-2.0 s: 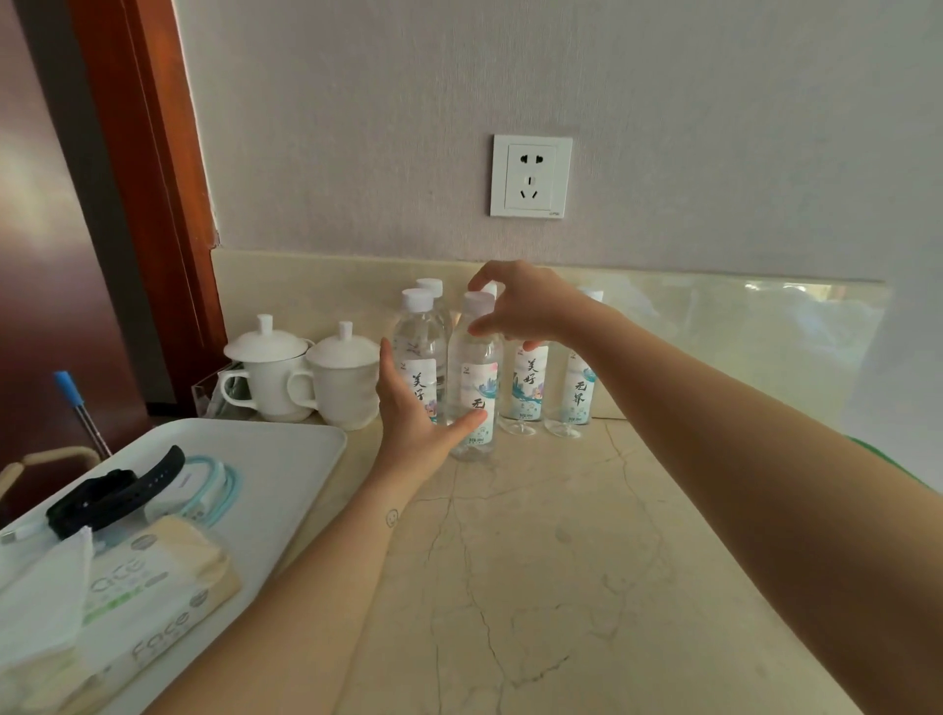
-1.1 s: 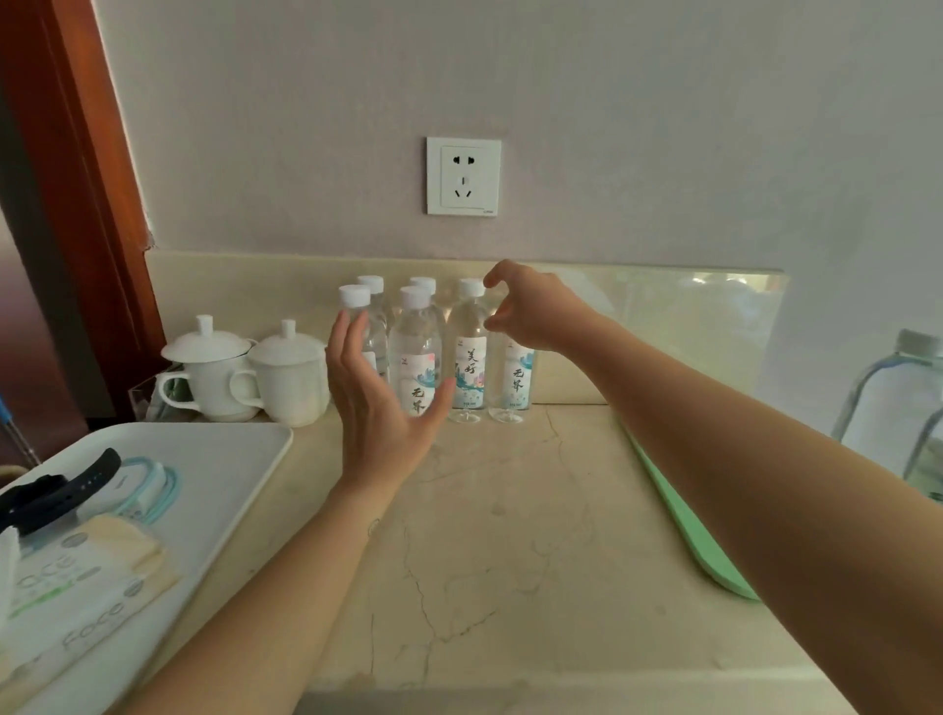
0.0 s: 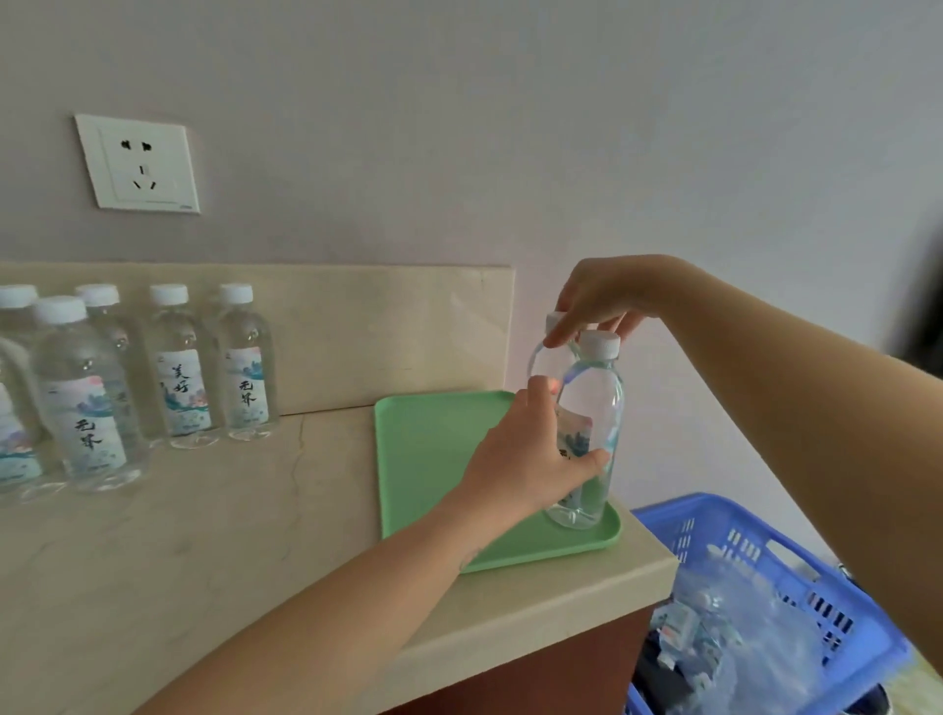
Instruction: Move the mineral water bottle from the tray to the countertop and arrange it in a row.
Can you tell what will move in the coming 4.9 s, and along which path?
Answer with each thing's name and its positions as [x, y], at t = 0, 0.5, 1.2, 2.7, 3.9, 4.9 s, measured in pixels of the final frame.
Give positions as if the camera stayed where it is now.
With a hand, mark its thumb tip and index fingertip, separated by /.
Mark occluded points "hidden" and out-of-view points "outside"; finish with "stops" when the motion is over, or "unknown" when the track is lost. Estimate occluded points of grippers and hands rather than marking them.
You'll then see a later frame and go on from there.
clear water bottle with white cap: [10, 425] [10, 425] [10, 425] [10, 425] [10, 425] outside
clear water bottle with white cap: [586, 431] [435, 354] [176, 379] [157, 388] stops
clear water bottle with white cap: [550, 376] [486, 352] [262, 370] [229, 385] [219, 384] [239, 384]
clear water bottle with white cap: [245, 364] [245, 364] [245, 364] hidden hidden [236, 331]
left hand: [609, 451]/[564, 387] [459, 361]/[402, 333] [191, 396]/[130, 374] [92, 408]/outside [120, 457]/outside [73, 448]/[51, 411]
right hand: [547, 347]/[560, 333] [480, 298]/[470, 283] [256, 312]/[257, 290] [221, 321]/[207, 298] [180, 316]/[231, 287] [185, 443]/[290, 359]

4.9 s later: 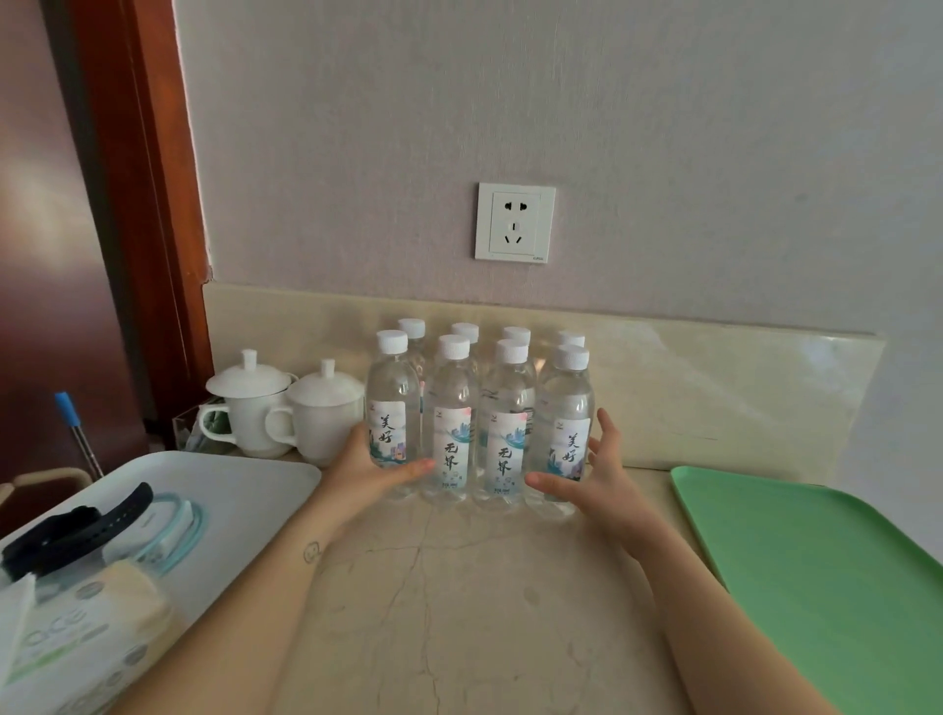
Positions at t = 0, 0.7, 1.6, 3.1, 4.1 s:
clear water bottle with white cap: [393, 416] [401, 414] [428, 416] [435, 420] [435, 420]
clear water bottle with white cap: [452, 417] [457, 418] [484, 420] stops
clear water bottle with white cap: [507, 422] [512, 423] [539, 426] stops
clear water bottle with white cap: [563, 431] [570, 431] [598, 435] stops
clear water bottle with white cap: [417, 376] [418, 373] [447, 376] stops
clear water bottle with white cap: [470, 372] [470, 369] [494, 370] stops
clear water bottle with white cap: [522, 374] [509, 373] [537, 377] [546, 377] [546, 377]
clear water bottle with white cap: [557, 376] [559, 378] [585, 383] hidden hidden
left hand: [436, 464]/[416, 425] [442, 462]/[427, 413] [468, 468]/[448, 416] [467, 460]/[400, 386] [520, 360]/[508, 329]
right hand: [527, 484]/[598, 409] [529, 484]/[567, 422] [554, 488]/[593, 425] [585, 380]/[611, 337] [544, 356]/[543, 331]

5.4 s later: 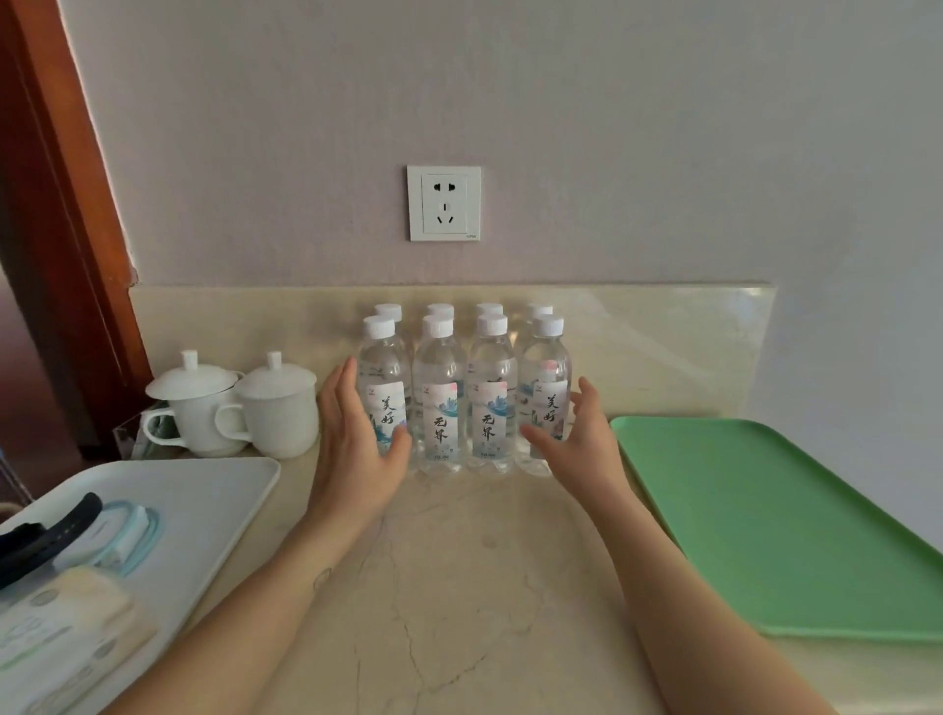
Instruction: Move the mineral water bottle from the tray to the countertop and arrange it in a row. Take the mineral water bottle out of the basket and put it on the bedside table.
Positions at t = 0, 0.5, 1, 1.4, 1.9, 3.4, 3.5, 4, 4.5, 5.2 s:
left hand: [397, 429]/[350, 362] [570, 386]/[540, 313] outside outside outside outside outside outside outside outside
right hand: [522, 428]/[583, 376] [662, 405]/[715, 342] outside unknown

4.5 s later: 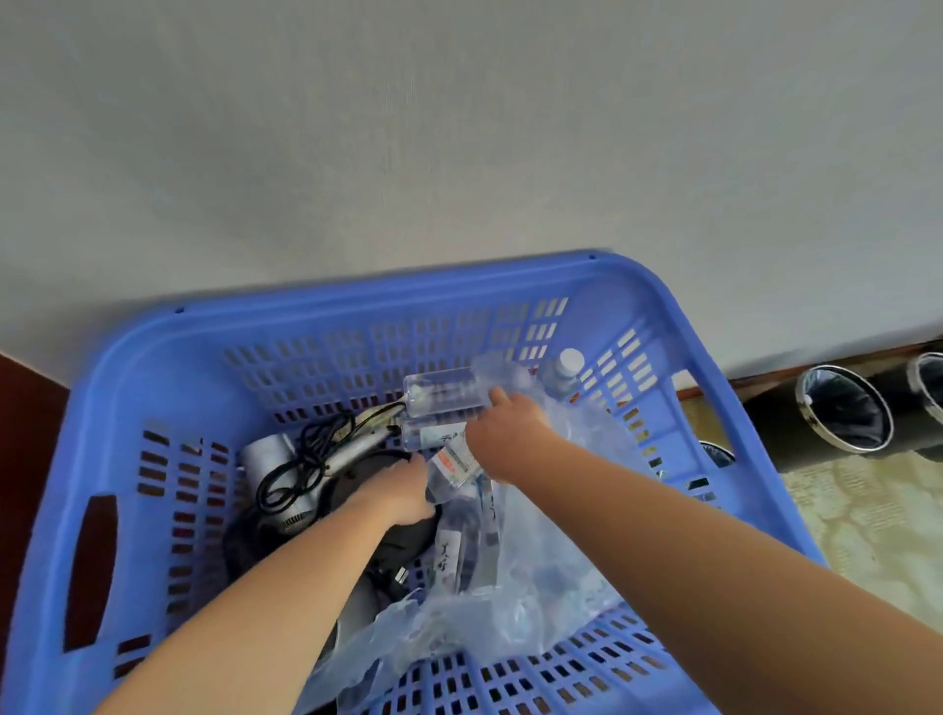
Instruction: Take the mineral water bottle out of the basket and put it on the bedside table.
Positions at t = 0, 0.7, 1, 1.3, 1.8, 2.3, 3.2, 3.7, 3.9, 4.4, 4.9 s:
clear water bottle with white cap: [457, 463] [442, 455] [399, 415] [466, 162] hidden hidden hidden hidden hidden hidden hidden
clear water bottle with white cap: [449, 392] [455, 389] [475, 400] [615, 146] hidden hidden hidden hidden hidden hidden hidden
left hand: [433, 503]/[415, 448] [429, 472]/[416, 447] [405, 354]/[394, 367] outside/[496, 2] unknown
right hand: [484, 447]/[477, 432] [495, 425]/[475, 381] [453, 351]/[457, 329] outside unknown

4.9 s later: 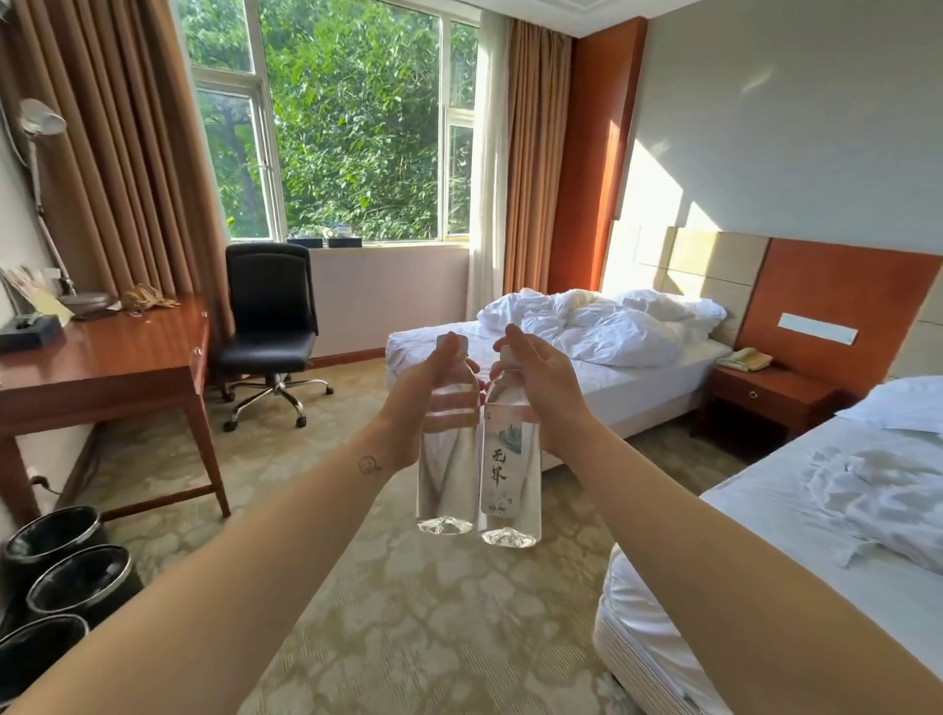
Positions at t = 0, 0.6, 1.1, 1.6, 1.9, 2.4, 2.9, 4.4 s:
clear water bottle with white cap: [448, 441] [510, 367] [537, 344] [519, 311] [507, 301] [537, 301] [591, 297] [671, 281]
clear water bottle with white cap: [510, 451] [552, 374] [570, 350] [546, 318] [531, 306] [559, 306] [611, 300] [687, 286]
left hand: [458, 332]/[478, 363] [517, 295]/[532, 320] [542, 286]/[554, 307] [527, 265]/[534, 284] [517, 259]/[524, 276] [547, 264]/[555, 280] [600, 262]/[606, 278] [684, 254]/[689, 268]
right hand: [507, 325]/[494, 349] [551, 288]/[541, 305] [568, 281]/[560, 295] [547, 263]/[540, 275] [537, 256]/[530, 267] [568, 261]/[561, 271] [620, 258]/[613, 268] [702, 255]/[695, 261]

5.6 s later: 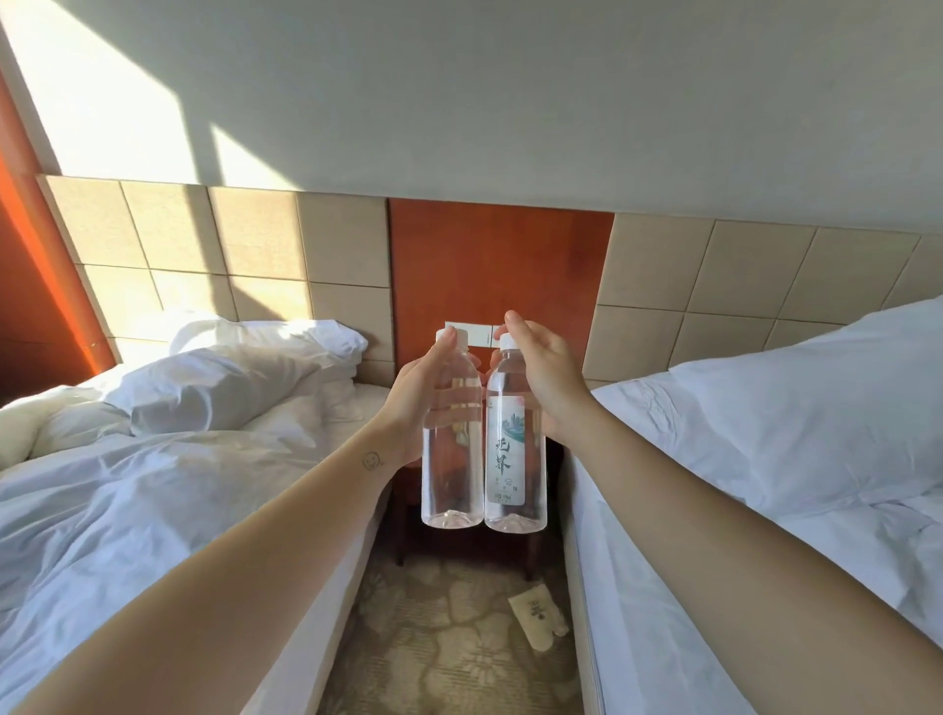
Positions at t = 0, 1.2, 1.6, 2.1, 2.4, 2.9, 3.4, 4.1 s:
clear water bottle with white cap: [452, 435] [440, 316] [471, 302] [475, 308] [477, 308] [469, 330] [468, 370] [469, 395]
clear water bottle with white cap: [514, 438] [471, 316] [498, 300] [498, 308] [498, 310] [486, 333] [484, 373] [483, 390]
left hand: [456, 327]/[480, 371] [448, 259]/[459, 288] [473, 255]/[484, 278] [478, 270]/[484, 290] [482, 274]/[488, 292] [475, 302]/[478, 323] [476, 357]/[475, 360] [478, 384]/[468, 385]
right hand: [506, 314]/[490, 339] [475, 252]/[464, 265] [496, 247]/[487, 258] [496, 265]/[489, 274] [495, 272]/[491, 280] [479, 317]/[479, 318] [482, 363]/[479, 359] [484, 389]/[483, 377]

